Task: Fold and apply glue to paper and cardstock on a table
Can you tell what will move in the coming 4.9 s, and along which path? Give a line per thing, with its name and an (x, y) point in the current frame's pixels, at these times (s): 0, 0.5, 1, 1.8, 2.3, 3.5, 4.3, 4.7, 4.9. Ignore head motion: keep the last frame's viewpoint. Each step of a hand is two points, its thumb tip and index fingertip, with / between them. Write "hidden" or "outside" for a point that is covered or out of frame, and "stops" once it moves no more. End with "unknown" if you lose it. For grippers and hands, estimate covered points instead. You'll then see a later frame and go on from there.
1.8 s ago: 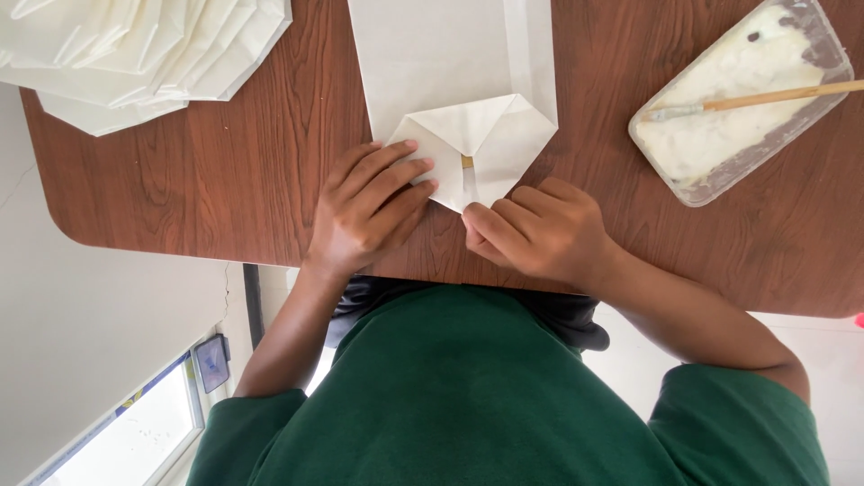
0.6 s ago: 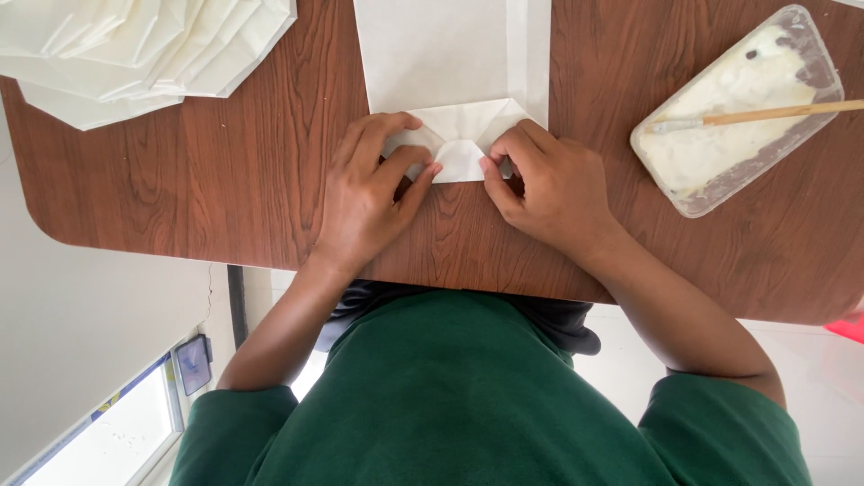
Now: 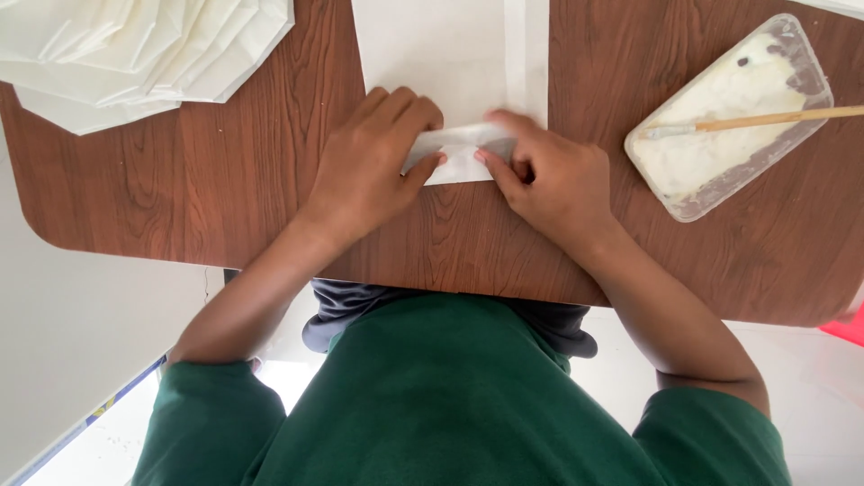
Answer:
white paper bag: (452, 70) (452, 74) (465, 68) (394, 140) (161, 160) (597, 170) (486, 97) outside outside
yellow cardboard template: hidden hidden outside (155, 124) outside (43, 224) outside outside (226, 231)
left hand: (435, 153)/(432, 135) (444, 204)/(442, 161) (433, 212)/(438, 168) (223, 161)/(248, 137) outside outside (324, 320)/(281, 247) (70, 104)/(152, 132) outside/(56, 100)
right hand: (482, 151)/(497, 118) (504, 151)/(522, 122) (508, 163)/(551, 137) (485, 248)/(477, 254) (503, 253)/(513, 272) (541, 306)/(541, 314) (479, 273)/(488, 298) (431, 209)/(440, 189) (448, 201)/(454, 186)

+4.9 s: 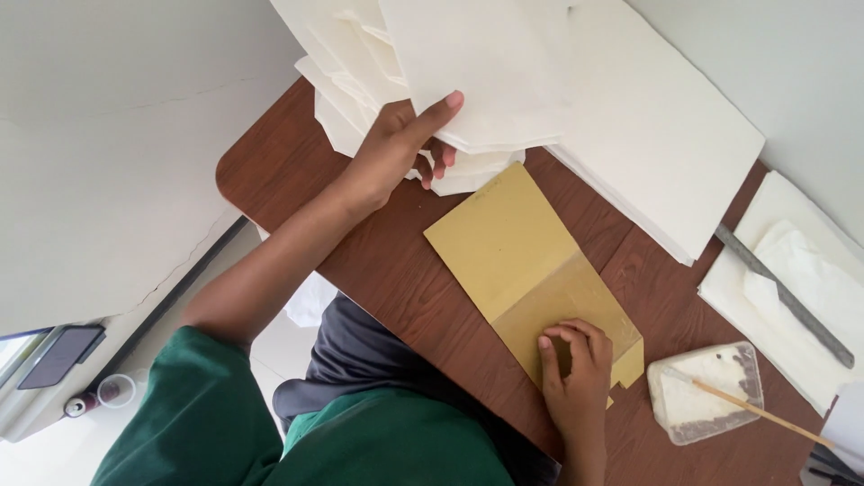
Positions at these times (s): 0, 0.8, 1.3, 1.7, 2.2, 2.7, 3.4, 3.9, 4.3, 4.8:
white paper bag: (479, 57) (465, 80) stops
yellow cardboard template: (535, 286) (565, 316) (565, 316) (565, 316) (565, 316) (617, 263) (782, 420) outside (535, 304) (618, 262)
white paper sheet: (648, 119) (648, 119) (646, 124) (672, 126) (790, 156) (588, 323) (516, 321) (521, 291) (620, 318) (533, 300)
left hand: (461, 98)/(441, 153) (562, 269)/(538, 271) (600, 192)/(626, 175) (639, 156)/(643, 167) (797, 266)/(769, 276) (562, 391)/(569, 402) (482, 391)/(493, 403) (522, 379)/(528, 370) (482, 308)/(489, 285) (493, 305)/(515, 283)
right hand: (545, 337)/(547, 330) (565, 355)/(600, 346) (592, 361)/(609, 353) (598, 358)/(610, 352) (593, 356)/(638, 346) (588, 380)/(621, 359) (723, 452)/(765, 477) outside (582, 382)/(595, 338) (585, 359)/(626, 331)

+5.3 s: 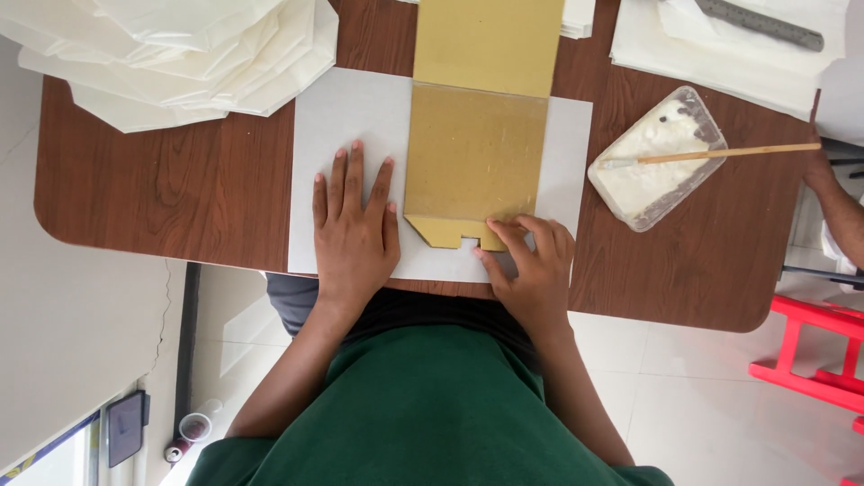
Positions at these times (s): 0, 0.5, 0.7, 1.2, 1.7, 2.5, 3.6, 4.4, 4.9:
yellow cardboard template: (481, 92) (484, 80) (490, 71) stops
white paper sheet: (439, 178) (439, 178) (439, 178) (439, 178) (439, 178) (439, 178) (439, 178) (447, 183) (484, 181)
left hand: (388, 203)/(391, 161) (388, 201)/(390, 159) (389, 199)/(391, 158) (389, 199)/(391, 159) (388, 201)/(392, 160) (389, 201)/(391, 161) (307, 211)/(286, 194) (449, 273)/(434, 213) (479, 250)/(490, 227)
right hand: (477, 251)/(490, 223) (481, 246)/(491, 218) (485, 241)/(493, 211) (491, 246)/(494, 221) (494, 246)/(493, 220) (492, 246)/(492, 223) (494, 246)/(492, 226) (495, 247)/(492, 224) (508, 245)/(493, 218)

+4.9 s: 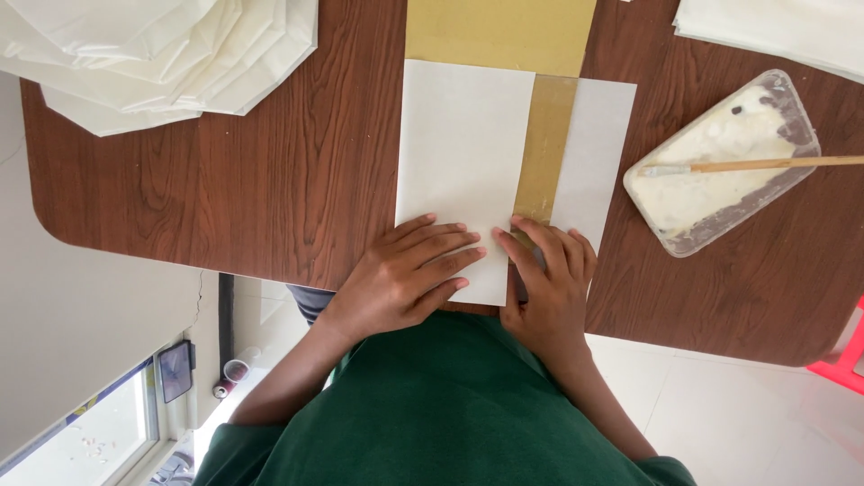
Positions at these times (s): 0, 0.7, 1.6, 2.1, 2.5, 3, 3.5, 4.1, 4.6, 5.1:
white paper sheet: (489, 186) (491, 184) (489, 185) (486, 189) (487, 190) (486, 189) (484, 189) (471, 191) stops
left hand: (470, 279)/(484, 254) (465, 239)/(489, 154) (459, 246)/(486, 164) (468, 176)/(493, 140) (475, 176)/(490, 96) (472, 177)/(490, 96) (472, 176)/(488, 95) (472, 173)/(491, 86) (475, 177)/(490, 91) (480, 172)/(495, 81)
right hand: (512, 261)/(495, 233) (548, 270)/(552, 232) (556, 253)/(540, 233) (539, 250)/(592, 211) (539, 248)/(563, 212) (571, 245)/(615, 210) (540, 248)/(553, 267) (494, 233)/(515, 259) (503, 239)/(521, 263) (558, 243)/(566, 265)

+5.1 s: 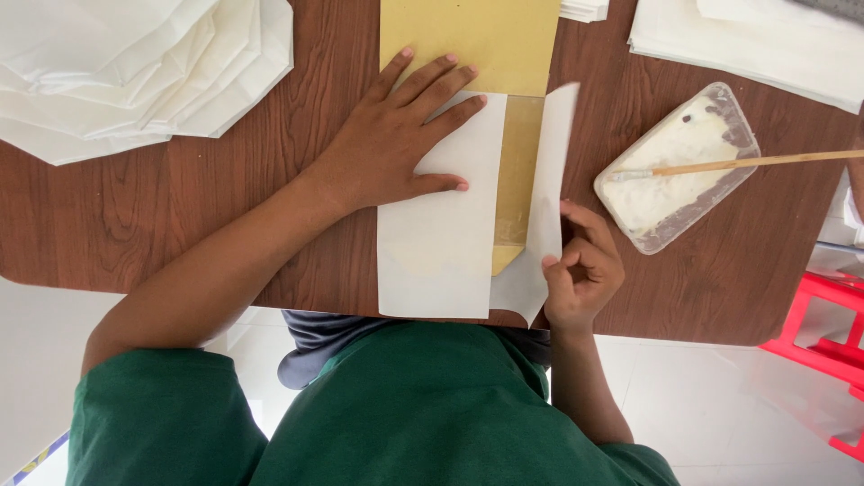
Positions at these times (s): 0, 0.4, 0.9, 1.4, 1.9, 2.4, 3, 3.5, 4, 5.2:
left hand: (470, 186)/(479, 99) (471, 184)/(477, 99) (472, 187)/(477, 99) (485, 220)/(513, 122) (483, 231)/(507, 126) (482, 228)/(499, 132) (481, 223)/(493, 135) (477, 225)/(494, 134) (479, 230)/(496, 136) (490, 226)/(495, 151)
right hand: (550, 250)/(557, 271) (561, 264)/(562, 279) (569, 241)/(564, 260) (562, 213)/(566, 218) (574, 210)/(572, 211) (564, 220)/(582, 202) (551, 212)/(540, 202) (557, 210)/(541, 200) (557, 206)/(542, 196) (569, 213)/(566, 189)

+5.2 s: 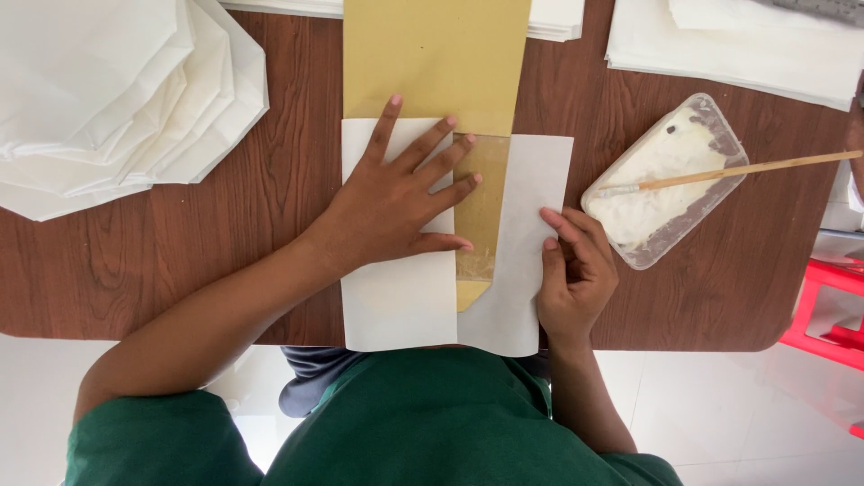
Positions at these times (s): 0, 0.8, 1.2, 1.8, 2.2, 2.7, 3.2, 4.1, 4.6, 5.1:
yellow cardboard template: (435, 113) (421, 143) (424, 128) (430, 121) (445, 114) (447, 122) stops
white paper sheet: (443, 235) (359, 265) (332, 247) (339, 243) (347, 235) (341, 240) (339, 245) (372, 256) (454, 242) (456, 238)
left hand: (476, 253)/(476, 178) (236, 86)/(366, 141) (170, 46)/(322, 112) (155, 41)/(321, 105) (150, 41)/(315, 101) (146, 40)/(316, 98) (135, 38)/(311, 96) (381, 221)/(387, 208) (439, 262)/(463, 210) (460, 256)/(481, 184)
right hand: (554, 236)/(549, 212) (463, 308)/(472, 266) (440, 302)/(460, 260) (455, 293)/(467, 252) (463, 293)/(475, 252) (465, 296)/(476, 270) (467, 296)/(473, 265) (468, 298)/(476, 267) (491, 297)/(509, 245) (513, 287)/(518, 238)

